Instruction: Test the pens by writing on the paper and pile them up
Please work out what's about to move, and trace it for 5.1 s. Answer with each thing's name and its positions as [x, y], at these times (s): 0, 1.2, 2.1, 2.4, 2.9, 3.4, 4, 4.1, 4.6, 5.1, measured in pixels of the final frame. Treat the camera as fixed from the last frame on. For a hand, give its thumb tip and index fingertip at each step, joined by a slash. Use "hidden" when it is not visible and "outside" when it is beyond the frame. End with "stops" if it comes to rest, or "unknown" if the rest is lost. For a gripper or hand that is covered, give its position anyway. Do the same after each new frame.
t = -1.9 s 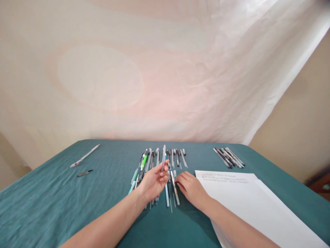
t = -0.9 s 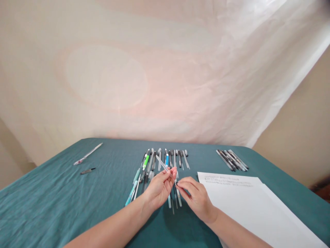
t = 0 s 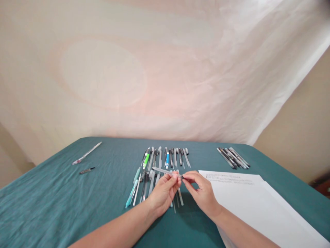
translucent gray pen: [167, 172] [168, 174] [168, 174] [168, 173] [169, 173] [168, 173] [168, 174] [168, 173] [181, 179] [223, 155]
left hand: [178, 177]/[177, 173] [179, 178]/[179, 177] [179, 178]/[178, 176] [179, 177]/[179, 176] [180, 177]/[181, 177] [180, 177]/[180, 177] [180, 178]/[180, 177] [181, 179]/[180, 177] [186, 182]/[190, 188] [208, 215]/[215, 213]
right hand: [187, 182]/[183, 179] [183, 183]/[184, 184] [186, 180]/[186, 185] [185, 181]/[186, 187] [187, 180]/[187, 185] [186, 182]/[185, 184] [185, 182]/[186, 189] [184, 181]/[186, 190] [188, 179]/[182, 168] [215, 156]/[210, 153]

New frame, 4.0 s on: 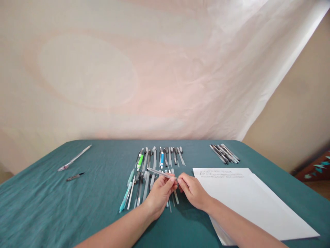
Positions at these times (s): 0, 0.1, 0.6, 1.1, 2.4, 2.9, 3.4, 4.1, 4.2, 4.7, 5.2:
translucent gray pen: [163, 174] [163, 174] [175, 179] [215, 153] [266, 171] [264, 170] [265, 170] [264, 170] [265, 171] [243, 172] [180, 175]
small black pen end plug: hidden hidden hidden hidden [282, 168] [280, 168] [281, 168] [280, 167] [282, 168] [259, 180] [187, 188]
left hand: [175, 178]/[175, 177] [176, 179]/[175, 177] [181, 181]/[185, 187] [203, 213]/[209, 210] [218, 223]/[217, 201] unknown
right hand: [180, 181]/[181, 188] [179, 180]/[181, 189] [182, 178]/[176, 168] [208, 154]/[204, 151] [251, 170]/[252, 174] [251, 170]/[252, 174] [252, 171]/[252, 175] [253, 171]/[253, 175] [253, 171]/[253, 175] [231, 167]/[227, 166] [175, 176]/[170, 168]

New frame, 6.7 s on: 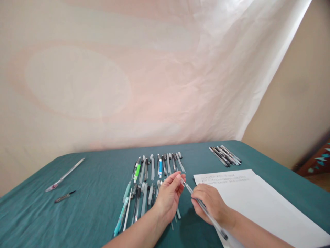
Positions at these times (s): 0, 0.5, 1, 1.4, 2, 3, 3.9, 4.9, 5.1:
translucent gray pen: [203, 207] [203, 207] [203, 209] [203, 212] [186, 185] [212, 153] stops
clear pen cap: [181, 179] [183, 181] [187, 187] [189, 188] [172, 172] [209, 148] stops
small black pen end plug: [225, 237] [226, 238] [226, 243] [224, 243] [203, 205] hidden hidden hidden hidden
thin black ink refill: hidden hidden hidden hidden hidden hidden hidden [173, 157] [168, 162]
left hand: [181, 177]/[180, 173] [182, 178]/[182, 175] [185, 181]/[184, 178] [185, 182]/[184, 178] [173, 170]/[171, 168] [190, 198]/[194, 192] [192, 199]/[191, 193] [179, 173]/[176, 168] [175, 168]/[175, 169]
right hand: [196, 201]/[192, 199] [196, 202]/[191, 200] [195, 202]/[190, 199] [194, 201]/[189, 198] [194, 191]/[194, 197] [219, 159]/[219, 160] [182, 164]/[183, 163] [182, 169]/[181, 169] [181, 174]/[179, 173]

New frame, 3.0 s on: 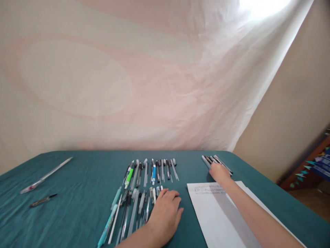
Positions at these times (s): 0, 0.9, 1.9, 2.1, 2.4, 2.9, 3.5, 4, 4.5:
translucent gray pen: [175, 170] [174, 169] [176, 170] [172, 175] [169, 179] [141, 158] [147, 162] [150, 164] [161, 170]
thin black ink refill: hidden hidden [168, 164] [164, 169] [161, 173] [171, 176] [180, 169] [176, 169] [167, 170]
left hand: [183, 208]/[187, 202] [185, 210]/[184, 203] [175, 182]/[171, 175] [171, 176]/[171, 177] [169, 175]/[170, 178] [140, 157]/[141, 159] [145, 161]/[146, 162] [149, 162]/[149, 162] [158, 170]/[158, 169]
right hand: [212, 169]/[212, 170] [176, 172]/[177, 171] [177, 177]/[176, 177] [176, 183]/[174, 181] [174, 188]/[173, 187] [185, 185]/[181, 183] [190, 175]/[185, 173] [190, 173]/[185, 174] [185, 165]/[179, 162]

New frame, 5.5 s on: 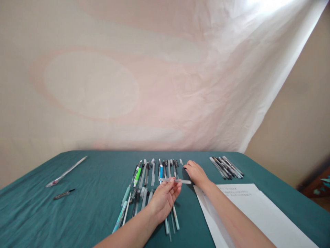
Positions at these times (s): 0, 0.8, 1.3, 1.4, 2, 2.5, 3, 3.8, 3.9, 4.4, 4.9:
translucent gray pen: [175, 180] [170, 177] stops
small black pen end plug: [185, 168] [190, 174] [186, 176] [185, 176] [184, 175] [183, 174] [182, 173] [180, 173] [180, 172] [181, 173] [182, 174]
left hand: [174, 180]/[174, 179] [168, 176]/[169, 175] [168, 176]/[169, 176] [169, 177]/[170, 176] [168, 177]/[169, 176] stops
right hand: [187, 169]/[184, 169] [191, 177]/[189, 176] [188, 179]/[186, 178] [187, 179]/[186, 178] [184, 175]/[186, 179] [185, 176]/[186, 176] [182, 174]/[183, 175] [181, 170]/[184, 179] [180, 172]/[183, 177] [181, 172]/[184, 177] [181, 170]/[185, 179]

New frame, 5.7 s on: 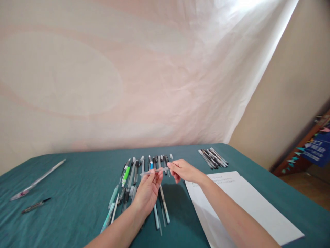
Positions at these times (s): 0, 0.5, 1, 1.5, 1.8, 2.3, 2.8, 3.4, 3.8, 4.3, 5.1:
translucent gray pen: [155, 171] [154, 169] [174, 164] [213, 162] [238, 172] [251, 176] [254, 176] stops
small black pen end plug: [169, 168] [170, 166] [188, 166] [228, 161] [253, 168] [271, 178] [271, 174] [268, 173] stops
left hand: [154, 171]/[156, 170] [154, 169]/[155, 168] [171, 183]/[177, 182] [201, 239]/[202, 217] [202, 239]/[202, 217] [204, 236]/[205, 217] stops
right hand: [168, 163]/[173, 175] [169, 161]/[173, 173] [170, 162]/[161, 163] [206, 160]/[203, 159] [228, 173]/[228, 176] [237, 173]/[238, 176] [243, 174]/[245, 180] stops

